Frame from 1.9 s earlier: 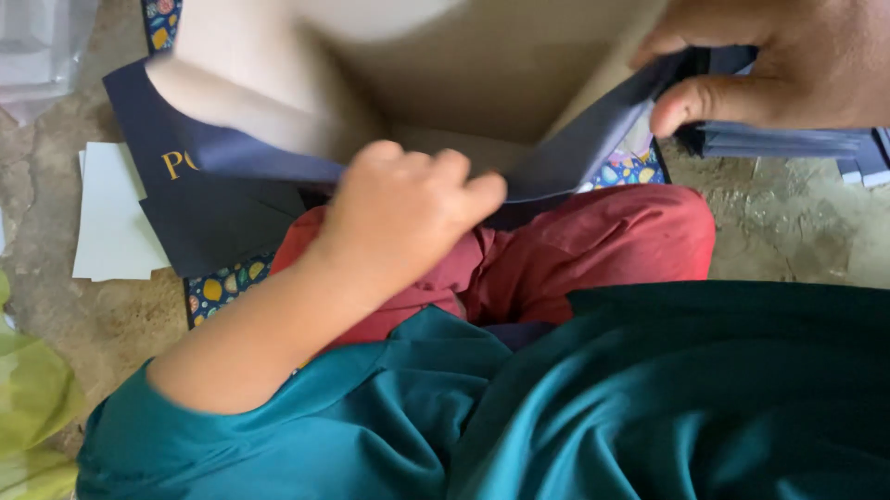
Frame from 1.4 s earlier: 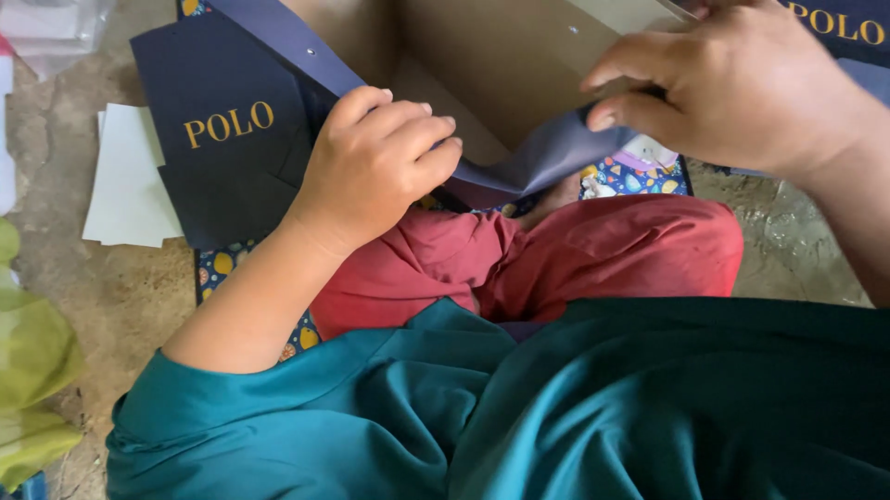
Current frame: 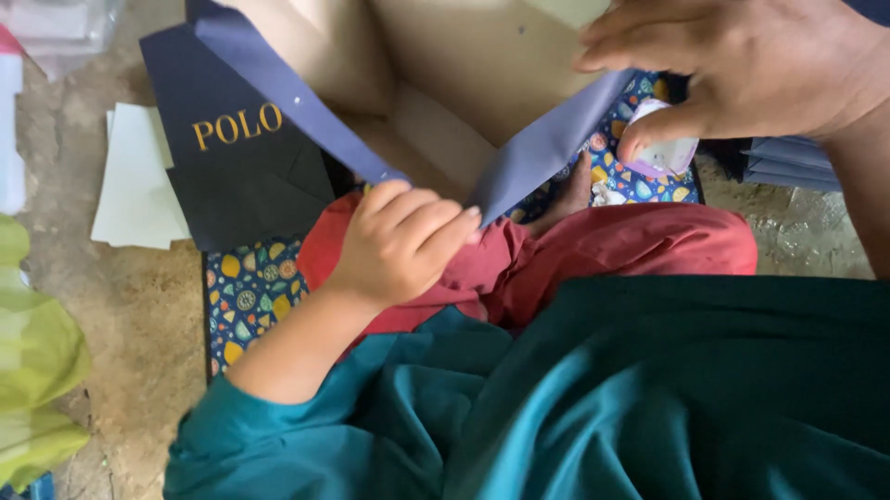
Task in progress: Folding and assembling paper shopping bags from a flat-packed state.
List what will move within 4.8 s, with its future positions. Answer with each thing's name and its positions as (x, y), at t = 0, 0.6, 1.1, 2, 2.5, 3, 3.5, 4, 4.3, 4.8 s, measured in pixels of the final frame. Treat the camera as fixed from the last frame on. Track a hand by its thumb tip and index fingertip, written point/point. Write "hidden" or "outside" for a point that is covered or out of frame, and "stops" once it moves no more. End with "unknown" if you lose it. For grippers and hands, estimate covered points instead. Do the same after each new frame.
navy POLO paper bag: (424, 97) (544, 86) (528, 90) (551, 107) (560, 100) (532, 90) (537, 87) (557, 93) (567, 88) (497, 79)
left hand: (478, 225)/(476, 216) (428, 169)/(432, 180) (396, 147)/(400, 166) (459, 159)/(445, 159) (460, 149)/(480, 164) (424, 147)/(456, 121) (558, 189)/(548, 148) (562, 187)/(564, 182) (569, 188)/(580, 182) (433, 139)/(432, 138)
right hand: (632, 151)/(586, 63) (664, 211)/(724, 138) (624, 150)/(669, 157) (567, 213)/(591, 118) (574, 227)/(597, 191) (655, 97)/(632, 69) (631, 114)/(643, 102) (617, 136)/(615, 146) (606, 169)/(668, 170) (619, 94)/(619, 71)

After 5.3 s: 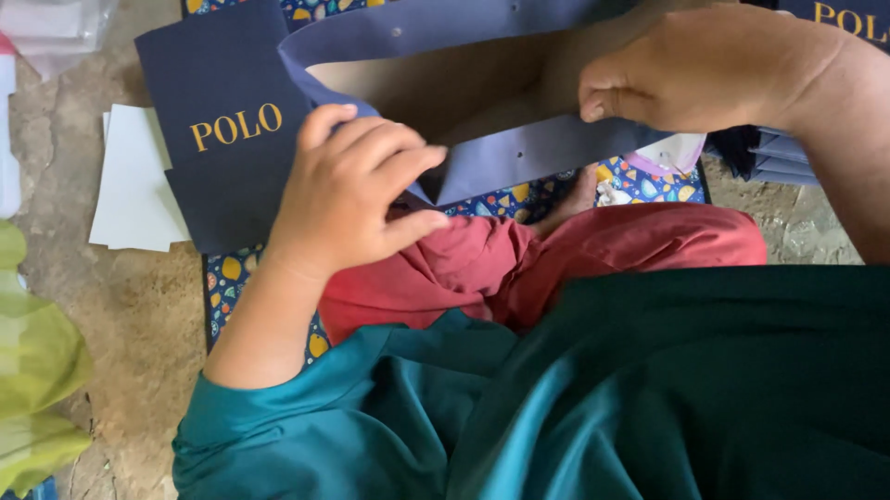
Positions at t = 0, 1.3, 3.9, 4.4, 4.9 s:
navy POLO paper bag: (480, 94) (490, 106) (509, 80) (513, 60) (529, 72)
left hand: (452, 212)/(438, 158) (498, 196)/(479, 161) (407, 101)/(427, 112) (547, 219)/(582, 107) (467, 156)/(462, 108)
right hand: (595, 103)/(594, 113) (489, 158)/(446, 145) (689, 42)/(657, 48) unknown

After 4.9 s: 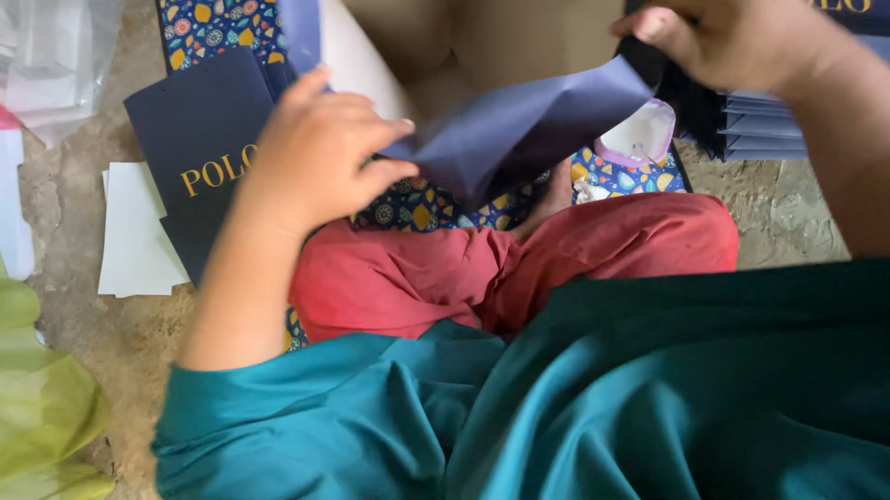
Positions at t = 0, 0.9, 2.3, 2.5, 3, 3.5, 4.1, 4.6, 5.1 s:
navy POLO paper bag: (466, 83) (441, 96) (471, 102) (475, 93) (453, 109) (474, 98) (492, 105) (416, 91) (409, 137)
left hand: (416, 170)/(408, 125) (459, 213)/(441, 206) (495, 155)/(479, 112) (461, 230)/(460, 150) (461, 190)/(446, 168) (502, 172)/(486, 168) (447, 153)/(422, 146) (390, 180)/(407, 171) (517, 179)/(527, 175)
right hand: (644, 30)/(624, 28) (581, 198)/(580, 190) (581, 191)/(580, 174) (599, 185)/(595, 173) (597, 191)/(588, 194) (571, 194)/(545, 161) (544, 206)/(558, 209) (659, 101)/(685, 28) (526, 119)/(537, 124)

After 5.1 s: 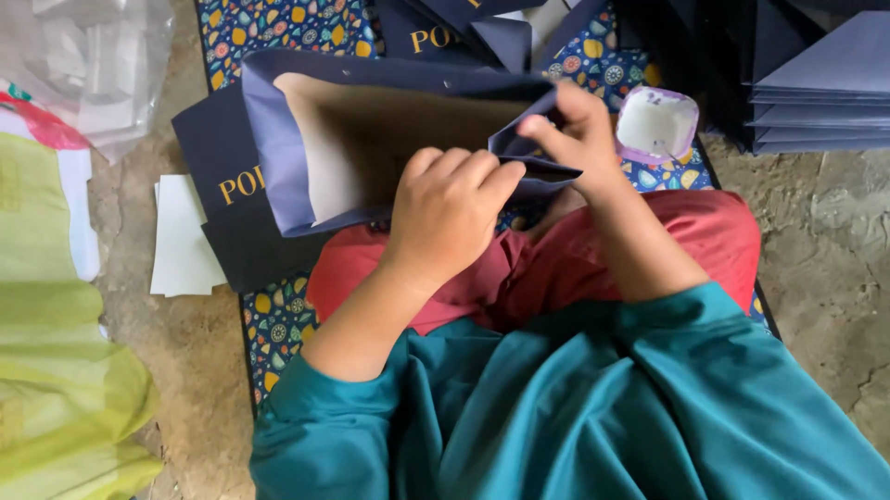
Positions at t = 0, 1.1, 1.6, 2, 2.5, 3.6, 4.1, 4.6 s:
navy POLO paper bag: (403, 143) (493, 105) (449, 110) (444, 114) (447, 142) (467, 161) (433, 164) (457, 170)
left hand: (501, 179)/(513, 176) (450, 205)/(387, 154) (453, 232)/(415, 166) (461, 212)/(444, 207) (454, 215)/(439, 188) (390, 174)/(378, 162) (300, 167)/(297, 158) (406, 179)/(357, 126)
right hand: (521, 121)/(534, 125) (629, 96)/(671, 5) (427, 181)/(395, 145) (433, 143)/(411, 166) (426, 73)/(418, 81) (425, 163)/(406, 152) (581, 132)/(561, 44) (555, 95)/(550, 85)

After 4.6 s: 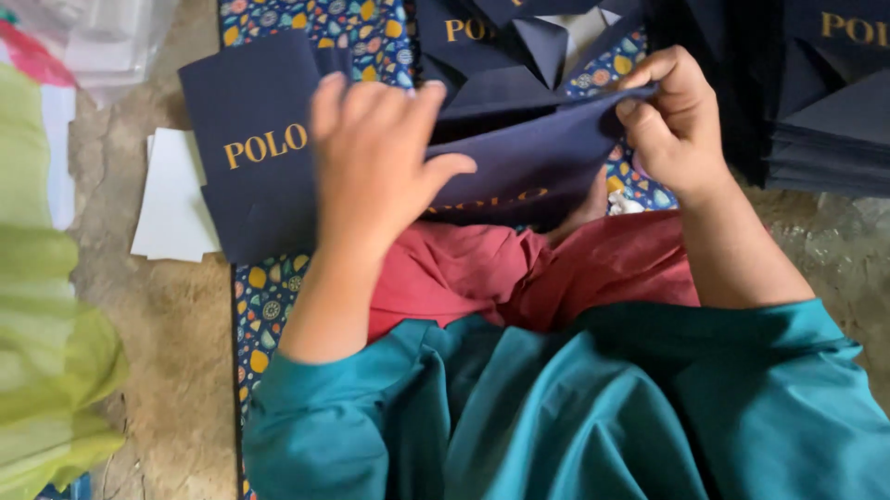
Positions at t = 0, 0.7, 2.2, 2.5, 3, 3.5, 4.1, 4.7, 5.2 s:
navy POLO paper bag: (515, 164) (513, 163) (514, 79) (519, 97) (535, 87) (524, 72) (520, 48) (560, 88) (569, 98)
left hand: (471, 166)/(434, 102) (496, 115)/(517, 104) (427, 34)/(397, 11) (458, 111)/(442, 113) (532, 145)/(519, 89) (543, 155)/(558, 116) (460, 93)/(427, 74) (509, 146)/(502, 136) (490, 121)/(472, 154)
right hand: (631, 102)/(630, 91) (554, 107)/(584, 106) (585, 85)/(588, 79) (607, 68)/(600, 77) (608, 61)/(600, 48) (627, 43)/(617, 24) (654, 69)/(637, 16) (583, 148)/(579, 112) (602, 146)/(660, 127)

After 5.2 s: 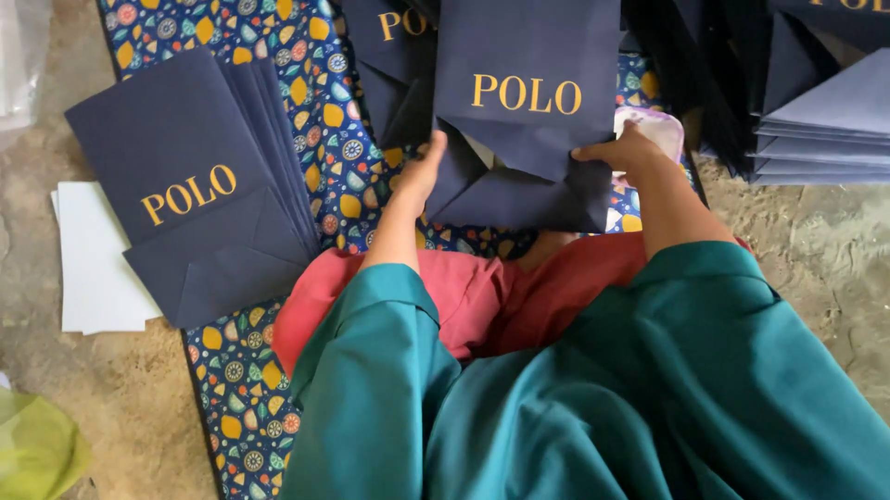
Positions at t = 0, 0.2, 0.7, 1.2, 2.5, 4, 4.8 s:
navy POLO paper bag: (526, 97) (520, 109) (520, 89) (412, 43) outside (436, 12) (436, 12)
left hand: (439, 134)/(426, 163) (451, 155)/(439, 162) (429, 133)/(412, 103) (342, 113)/(310, 98) outside (451, 79)/(440, 55) (682, 122)/(690, 106)
right hand: (567, 153)/(630, 120) (562, 163)/(622, 109) (591, 106)/(632, 66) (599, 25)/(581, 16) outside (706, 86)/(652, 103) (650, 216)/(647, 214)

